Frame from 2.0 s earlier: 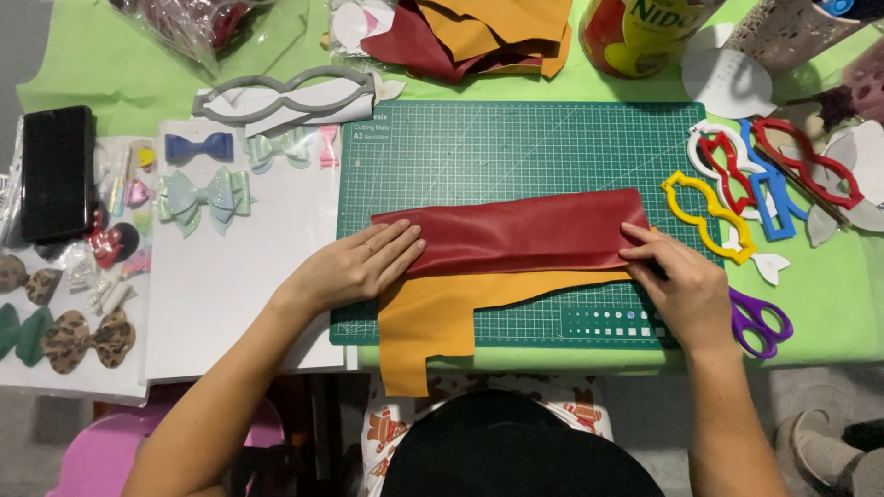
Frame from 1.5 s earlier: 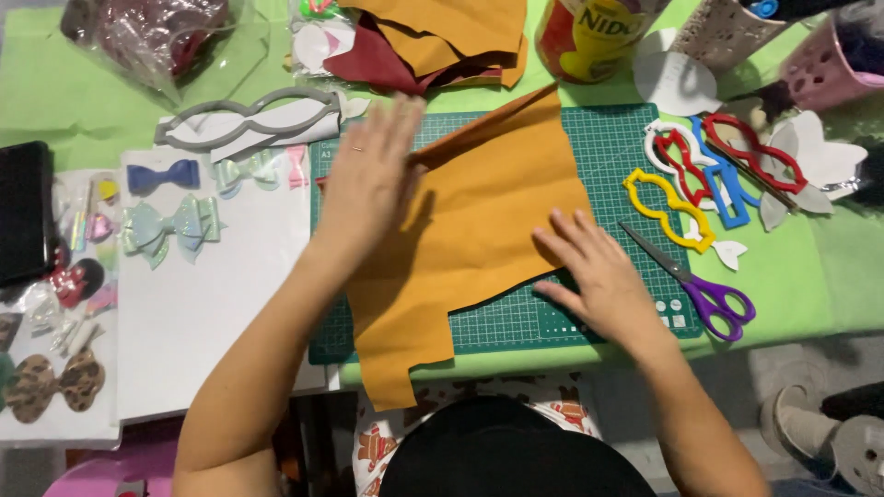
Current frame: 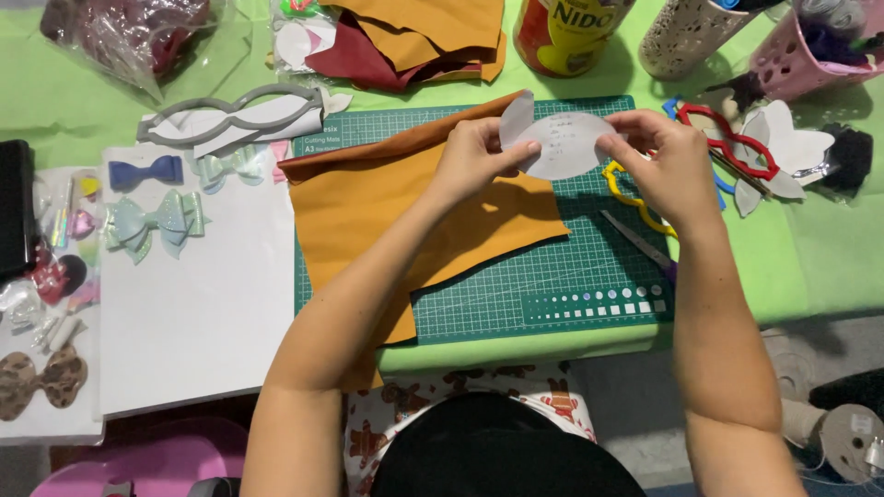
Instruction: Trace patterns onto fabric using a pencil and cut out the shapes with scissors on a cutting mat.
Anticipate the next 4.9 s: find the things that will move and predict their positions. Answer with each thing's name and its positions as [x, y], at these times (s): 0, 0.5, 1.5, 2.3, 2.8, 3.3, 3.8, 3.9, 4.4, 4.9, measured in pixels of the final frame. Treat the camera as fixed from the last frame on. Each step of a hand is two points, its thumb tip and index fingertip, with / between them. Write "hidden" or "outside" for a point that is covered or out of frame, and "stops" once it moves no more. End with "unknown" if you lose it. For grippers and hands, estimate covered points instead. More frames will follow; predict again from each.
white paper bow template: [559, 144] [540, 159] [535, 153] [539, 160] [542, 158] [545, 157] [545, 158] [542, 158] [545, 176] [545, 175]
brown pencil: [739, 168] [739, 168] [718, 160] [601, 180] [593, 190] [588, 197] [602, 191] [616, 191] [600, 223] [600, 222]
left hand: [541, 147]/[536, 140] [516, 159]/[507, 159] [511, 150]/[506, 157] [520, 167]/[501, 162] [519, 170]/[503, 156] [521, 168]/[504, 159] [521, 169]/[505, 156] [520, 169]/[506, 156] [521, 176]/[512, 165] [523, 167]/[517, 139]
right hand: [599, 140]/[603, 124] [578, 152]/[586, 132] [720, 172]/[743, 167] [572, 163]/[590, 172] [567, 168]/[581, 179] [558, 173]/[572, 184] [579, 166]/[590, 178] [600, 164]/[615, 173] [567, 179]/[610, 139] [568, 178]/[608, 139]

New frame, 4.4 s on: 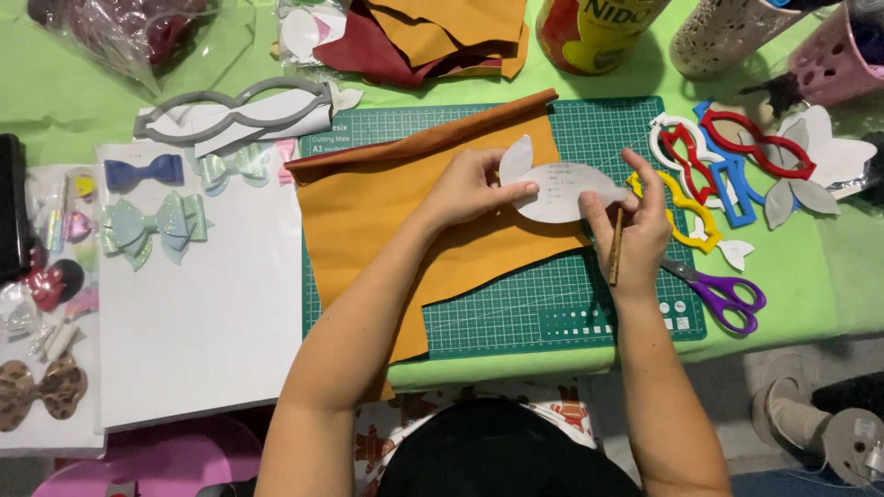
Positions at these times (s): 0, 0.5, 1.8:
white paper bow template: [559, 191] [560, 189] [568, 166]
brown pencil: [616, 243] [616, 241] [632, 210]
left hand: [533, 189]/[524, 175] [536, 179]/[531, 148] [534, 168]/[529, 159]
right hand: [584, 196]/[631, 154] [585, 194]/[629, 153] [610, 176]/[612, 150]

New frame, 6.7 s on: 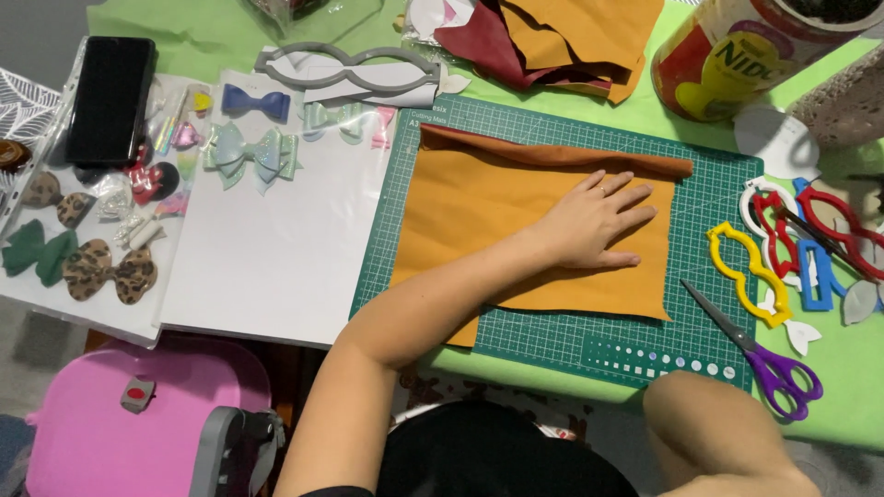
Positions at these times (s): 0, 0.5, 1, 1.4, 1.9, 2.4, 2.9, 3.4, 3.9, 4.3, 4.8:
mustard and dark red fabric sheet: [518, 228] [518, 228] [518, 228] [518, 228] [518, 228] [518, 228] [518, 228] [518, 228] [518, 228] [545, 233] [537, 230]
gray plastic bow cutter: [348, 69] [348, 69] [359, 52] [365, 47] stops
white paper strip: [345, 73] [345, 73] [345, 73] [363, 67] [380, 28] [560, 120] [510, 85] [570, 163] [400, 69] [379, 68] [379, 68]
white paper strip: [373, 95] [373, 95] [373, 95] [377, 81] [359, 99] [544, 165] [557, 146] [570, 184] [405, 90] [392, 85] [392, 85]
left hand: [637, 262]/[654, 212] [457, 81]/[456, 75] [376, 112]/[363, 79] [357, 70]/[353, 70] [402, 31]/[399, 42] [554, 136]/[530, 127] [487, 78]/[478, 93] [563, 165]/[548, 160] [404, 64]/[395, 24] [547, 175]/[537, 138] [558, 177]/[543, 163]

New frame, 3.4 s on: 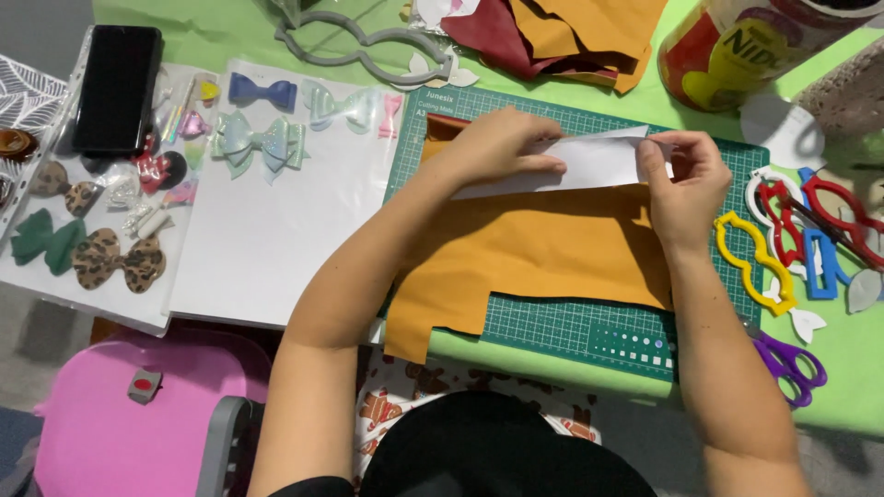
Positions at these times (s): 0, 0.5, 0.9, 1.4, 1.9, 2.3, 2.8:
mustard and dark red fabric sheet: [532, 237] [532, 237] [548, 226] [541, 223] [544, 231] [531, 247] [546, 205]
white paper strip: [573, 156] [400, 62] [380, 62] stops
white paper strip: [573, 177] [406, 83] [393, 79] stops
left hand: [566, 158]/[550, 154] [405, 58]/[395, 17] [549, 169]/[539, 132] [561, 170]/[545, 157] [563, 215]/[574, 167] [528, 249]/[528, 181] [552, 247]/[562, 181]
right hand: [645, 138]/[654, 140] [672, 134]/[708, 122] [673, 146]/[694, 121] [667, 147]/[657, 141] [605, 217]/[620, 191] [586, 235]/[594, 188] [609, 188]/[607, 188]

